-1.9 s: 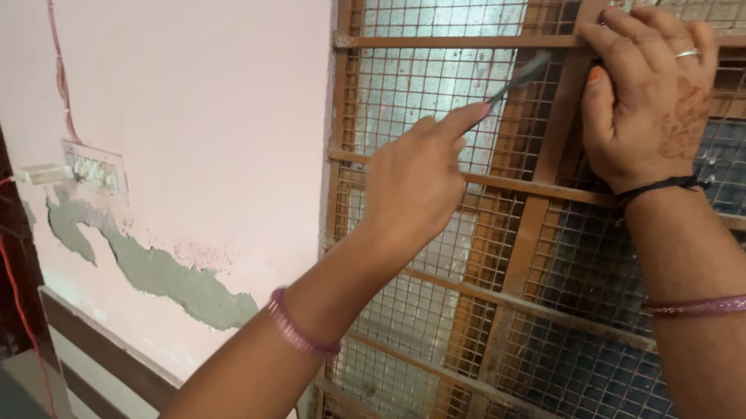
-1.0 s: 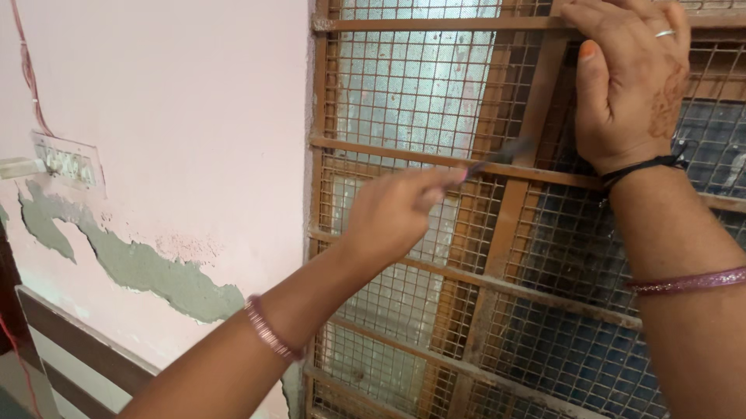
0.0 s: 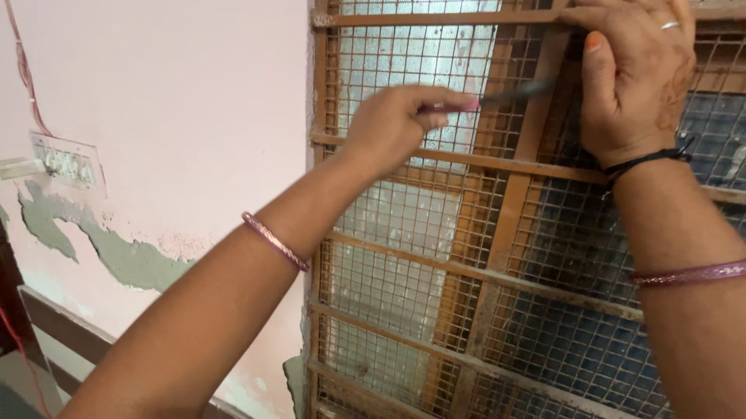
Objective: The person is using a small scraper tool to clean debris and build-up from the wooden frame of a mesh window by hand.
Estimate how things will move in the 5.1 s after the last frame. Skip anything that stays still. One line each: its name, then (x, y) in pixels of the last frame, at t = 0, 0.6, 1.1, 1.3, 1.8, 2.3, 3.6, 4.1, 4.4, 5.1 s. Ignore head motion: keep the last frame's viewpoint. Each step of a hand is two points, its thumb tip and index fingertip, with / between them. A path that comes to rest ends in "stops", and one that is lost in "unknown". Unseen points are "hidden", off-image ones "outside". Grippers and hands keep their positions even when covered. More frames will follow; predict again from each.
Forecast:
pink and black toothbrush: (481, 101) (501, 104) (481, 137) (477, 124) (469, 164) (455, 146) (481, 174) (480, 130) (442, 64) (469, 94)
left hand: (448, 119)/(470, 112) (463, 114)/(491, 105) (433, 145)/(471, 139) (428, 131)/(467, 126) (446, 167)/(469, 161) (427, 144)/(444, 138) (461, 193)/(468, 176) (416, 129)/(457, 115) (396, 93)/(425, 79) (442, 112)/(462, 89)
right hand: (610, 54)/(575, 34) (609, 51)/(573, 24) (607, 39)/(568, 30) (587, 86)/(571, 58) (586, 105)/(585, 80) (605, 104)/(591, 87) (607, 126)/(597, 104) (614, 130)/(606, 110) (605, 122)/(597, 103) (616, 127)/(603, 108)

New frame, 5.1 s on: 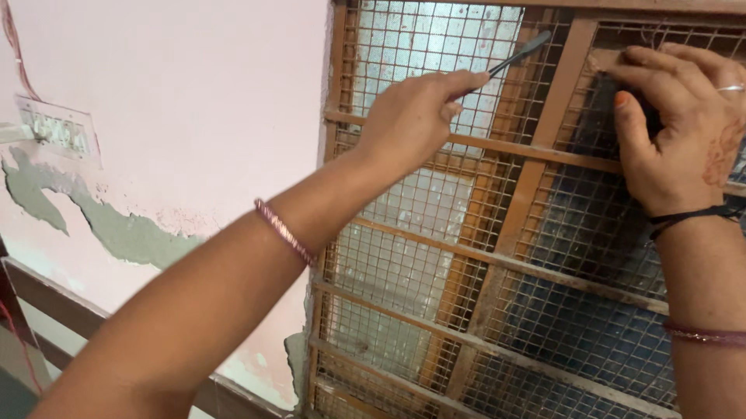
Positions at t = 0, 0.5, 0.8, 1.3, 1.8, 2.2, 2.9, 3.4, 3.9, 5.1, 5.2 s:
pink and black toothbrush: (490, 73) (462, 149) (497, 140) (469, 144) (428, 61) (417, 118) (417, 121) (426, 135) (405, 137) (302, 128) (297, 117)
left hand: (462, 91)/(482, 68) (437, 163)/(463, 143) (450, 159)/(485, 136) (432, 158)/(453, 146) (386, 64)/(410, 60) (386, 119)/(409, 111) (381, 122)/(407, 110) (394, 138)/(417, 127) (358, 147)/(388, 130) (272, 136)/(298, 124) (265, 128)/(291, 117)
right hand: (632, 112)/(621, 93) (625, 105)/(614, 86) (532, 110)/(558, 60) (492, 154)/(547, 64) (499, 174)/(546, 68) (499, 181)/(553, 72) (496, 179)/(563, 74) (503, 166)/(554, 88) (515, 157)/(558, 91) (527, 150)/(568, 99) (528, 150)/(566, 99)

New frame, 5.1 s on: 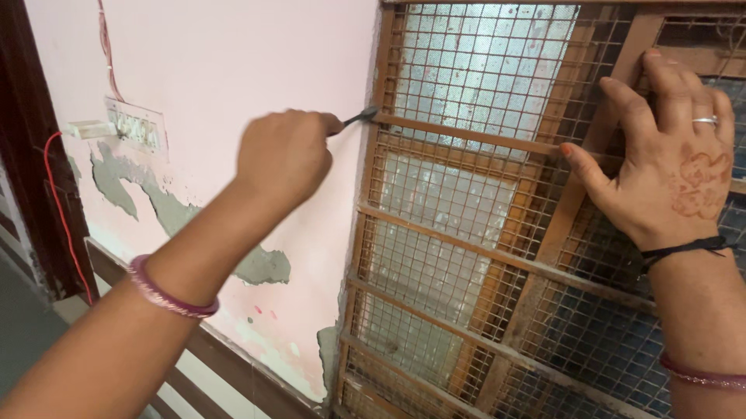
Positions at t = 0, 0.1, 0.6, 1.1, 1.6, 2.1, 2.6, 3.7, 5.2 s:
pink and black toothbrush: (340, 126) (336, 116) (338, 101) (357, 131) (360, 135) (374, 143) (397, 137) (454, 178) (491, 203)
left hand: (312, 133)/(337, 122) (306, 125)/(331, 115) (312, 117)/(330, 109) (338, 165)/(348, 133) (352, 167)/(358, 131) (379, 174)/(376, 142) (404, 179)/(402, 148) (458, 211)/(464, 184) (465, 240)/(478, 206)
right hand: (569, 154)/(618, 101) (571, 154)/(617, 102) (573, 154)/(614, 105) (578, 150)/(620, 100) (564, 152)/(609, 95) (569, 142)/(610, 94) (571, 161)/(599, 107) (614, 179)/(630, 155) (629, 187)/(628, 174)

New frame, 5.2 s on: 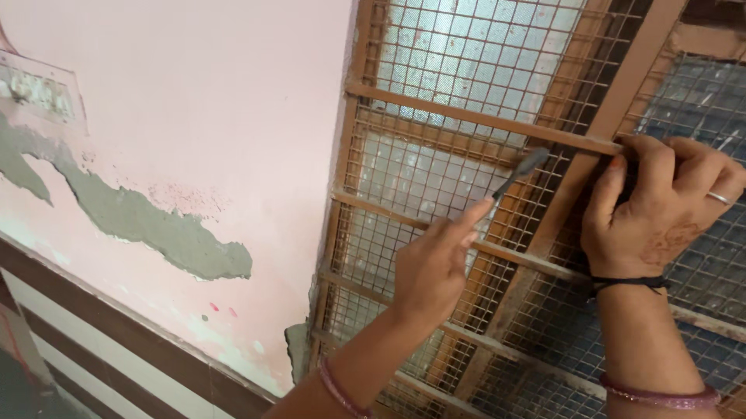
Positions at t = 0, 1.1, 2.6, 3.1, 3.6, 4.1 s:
pink and black toothbrush: (493, 199) (498, 206) (483, 234) (475, 244) (467, 236) (463, 242)
left hand: (465, 237)/(480, 203) (452, 247)/(473, 217) (447, 263)/(469, 236) (434, 271)/(461, 242) (420, 263)/(441, 240) (412, 261)/(440, 240)
right hand: (626, 181)/(625, 168) (625, 180)/(628, 167) (522, 218)/(527, 169) (518, 223)/(523, 169) (516, 218)/(518, 174) (525, 214)/(516, 175)

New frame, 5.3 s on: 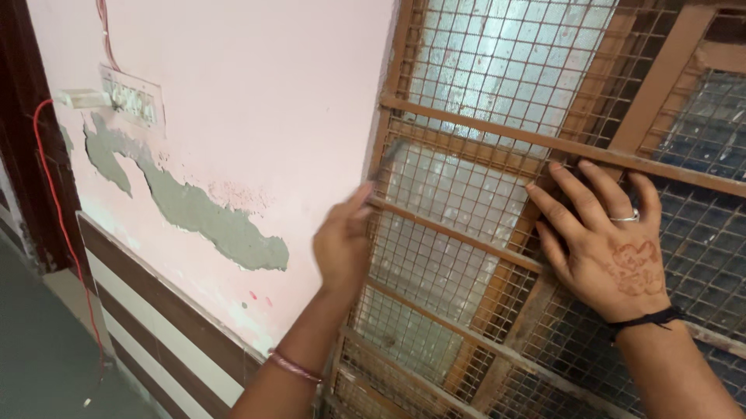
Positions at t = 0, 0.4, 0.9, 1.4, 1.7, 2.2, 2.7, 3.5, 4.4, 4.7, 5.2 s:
pink and black toothbrush: (373, 183) (375, 168) (375, 180) (408, 206) (396, 173) (399, 154) (380, 169) (388, 160) (441, 195) (405, 173) (479, 200)
left hand: (368, 209)/(378, 187) (357, 212)/(370, 174) (364, 204)/(368, 178) (397, 228)/(398, 203) (396, 204)/(397, 176) (362, 186)/(390, 155) (369, 194)/(369, 167) (386, 194)/(383, 163) (441, 222)/(438, 200) (414, 203)/(405, 181) (458, 227)/(468, 195)
right hand: (541, 227)/(535, 190) (546, 225)/(537, 191) (548, 225)/(536, 192) (549, 225)/(537, 192) (551, 227)/(538, 193) (552, 227)/(539, 194) (552, 226)/(540, 194) (555, 225)/(542, 194) (530, 212)/(543, 169) (526, 213)/(531, 172) (519, 215)/(544, 163)

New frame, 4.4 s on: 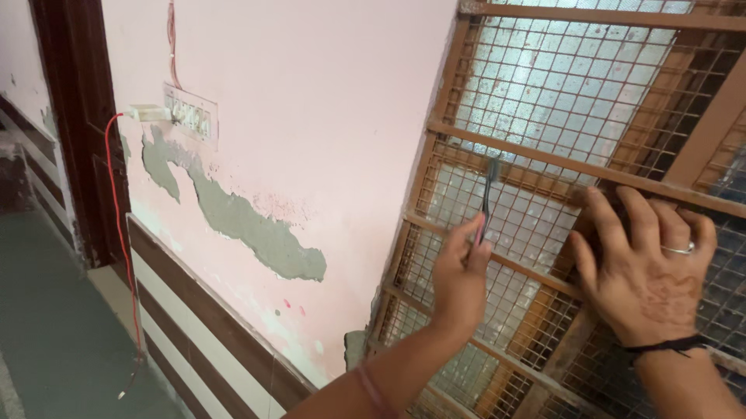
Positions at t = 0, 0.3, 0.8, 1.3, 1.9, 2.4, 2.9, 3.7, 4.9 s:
pink and black toothbrush: (484, 213) (449, 189) (526, 221) (518, 222) (578, 190) (421, 163) (463, 184) (462, 200) (455, 234)
left hand: (483, 239)/(480, 217) (456, 219)/(448, 197) (503, 246)/(515, 215) (495, 252)/(507, 226) (531, 214)/(564, 193) (414, 196)/(422, 164) (437, 210)/(454, 189) (442, 227)/(455, 206) (440, 255)/(447, 229)
right hand: (578, 236)/(595, 194) (574, 237)/(582, 196) (566, 238)/(596, 187) (562, 239)/(580, 193) (600, 219)/(646, 169) (597, 217)/(643, 166) (601, 219)/(644, 172) (608, 220)/(645, 184) (618, 238)/(646, 196)

